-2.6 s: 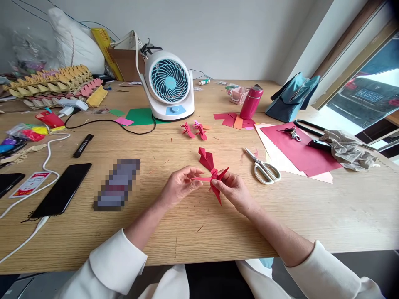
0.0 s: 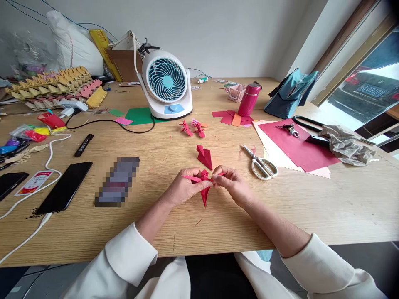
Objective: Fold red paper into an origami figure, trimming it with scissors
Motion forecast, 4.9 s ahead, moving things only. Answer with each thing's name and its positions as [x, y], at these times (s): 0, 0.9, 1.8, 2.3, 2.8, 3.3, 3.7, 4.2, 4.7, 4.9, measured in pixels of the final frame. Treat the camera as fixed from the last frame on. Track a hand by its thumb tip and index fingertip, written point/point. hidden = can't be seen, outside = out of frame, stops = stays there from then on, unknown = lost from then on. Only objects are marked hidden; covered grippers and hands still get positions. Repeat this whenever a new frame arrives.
left hand: [212, 182]/[204, 185] [209, 172]/[206, 177] [211, 175]/[206, 179] [210, 174]/[204, 178] [212, 174]/[206, 177] [210, 173]/[206, 178] [212, 176]/[209, 179] stops
right hand: [211, 175]/[216, 182] [214, 186]/[206, 185] [212, 183]/[208, 184] [209, 178]/[213, 181] [210, 177]/[215, 175] [213, 183]/[209, 184] [212, 181]/[212, 184] [211, 177]/[218, 177] stops

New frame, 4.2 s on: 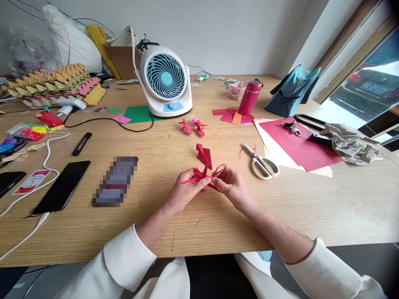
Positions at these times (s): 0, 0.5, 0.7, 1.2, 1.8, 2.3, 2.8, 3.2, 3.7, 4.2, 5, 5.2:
red origami figure with long points: [201, 177] [199, 175] [200, 175] [200, 176] [201, 177] [203, 178] [201, 177] [200, 176] [199, 176] [208, 172] [213, 179] [216, 176]
right hand: [210, 177]/[217, 177] [210, 177]/[216, 176] [210, 177]/[215, 177] [209, 178]/[216, 180] [215, 182]/[213, 184] [215, 182]/[213, 185] [211, 177]/[213, 183] [210, 179]/[210, 181] [213, 179]/[212, 179] [214, 173]/[219, 177] [210, 182]/[210, 181] [213, 175]/[214, 176]

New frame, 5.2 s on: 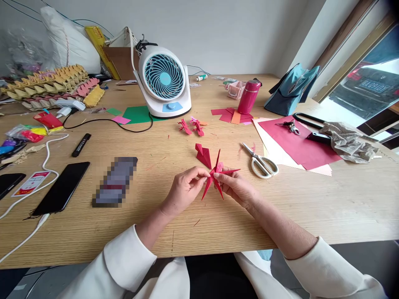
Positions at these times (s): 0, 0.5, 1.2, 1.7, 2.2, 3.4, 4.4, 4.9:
red origami figure with long points: [216, 175] [216, 176] [216, 174] [214, 174] [215, 175] [215, 179] [211, 180] [206, 175]
left hand: [205, 177]/[209, 178] [207, 182]/[211, 183] [210, 177]/[205, 180] [208, 177]/[203, 178] [212, 180]/[210, 181] [216, 187]/[211, 186] [217, 190]/[214, 186] [212, 182]/[211, 181]
right hand: [213, 175]/[213, 175] [212, 176]/[212, 177] [211, 178]/[213, 179] [210, 177]/[211, 178] [210, 180]/[214, 179] [214, 180]/[214, 184] [211, 186]/[213, 184] [209, 185]/[211, 185]

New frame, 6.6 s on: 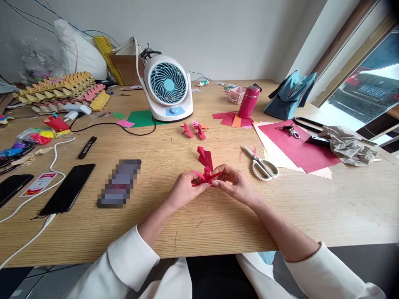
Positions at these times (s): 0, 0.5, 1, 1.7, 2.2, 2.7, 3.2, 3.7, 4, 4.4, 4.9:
red origami figure with long points: [208, 177] [209, 179] [208, 183] [209, 182] [210, 180] [208, 183] stops
left hand: [212, 184]/[211, 184] [214, 184]/[210, 186] [214, 184]/[215, 182] [213, 183]/[214, 183] [208, 177]/[212, 181] [211, 185]/[212, 185] [213, 185]/[215, 186] [205, 183]/[212, 184] [205, 180]/[210, 180] [214, 182]/[211, 183] [215, 183]/[215, 184]
right hand: [212, 183]/[212, 179] [211, 182]/[213, 182] [214, 180]/[215, 183] [214, 178]/[216, 183] [217, 176]/[217, 177] [215, 183]/[212, 183] [215, 183]/[215, 182] [219, 185]/[212, 185] [219, 181]/[214, 181] stops

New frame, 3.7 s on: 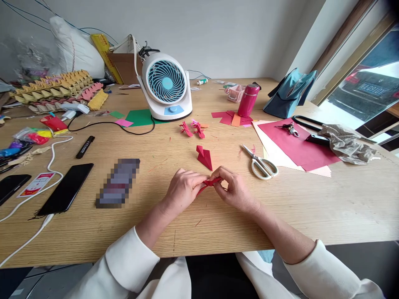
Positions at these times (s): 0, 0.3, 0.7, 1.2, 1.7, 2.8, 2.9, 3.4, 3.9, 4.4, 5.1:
left hand: [204, 182]/[211, 183] [204, 179]/[209, 179] [213, 181]/[210, 182] [213, 182]/[214, 183] [206, 181]/[212, 179] [210, 184]/[214, 185] stops

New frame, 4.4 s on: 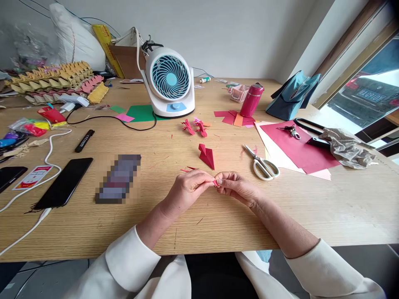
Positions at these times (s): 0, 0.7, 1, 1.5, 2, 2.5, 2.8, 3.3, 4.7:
right hand: [217, 181]/[216, 184] [215, 185]/[218, 182] [216, 184]/[218, 181] [216, 185]/[217, 181] [215, 185]/[218, 182] [214, 183]/[218, 179] [215, 182]/[219, 176] [215, 181]/[219, 178] [214, 180]/[215, 186]

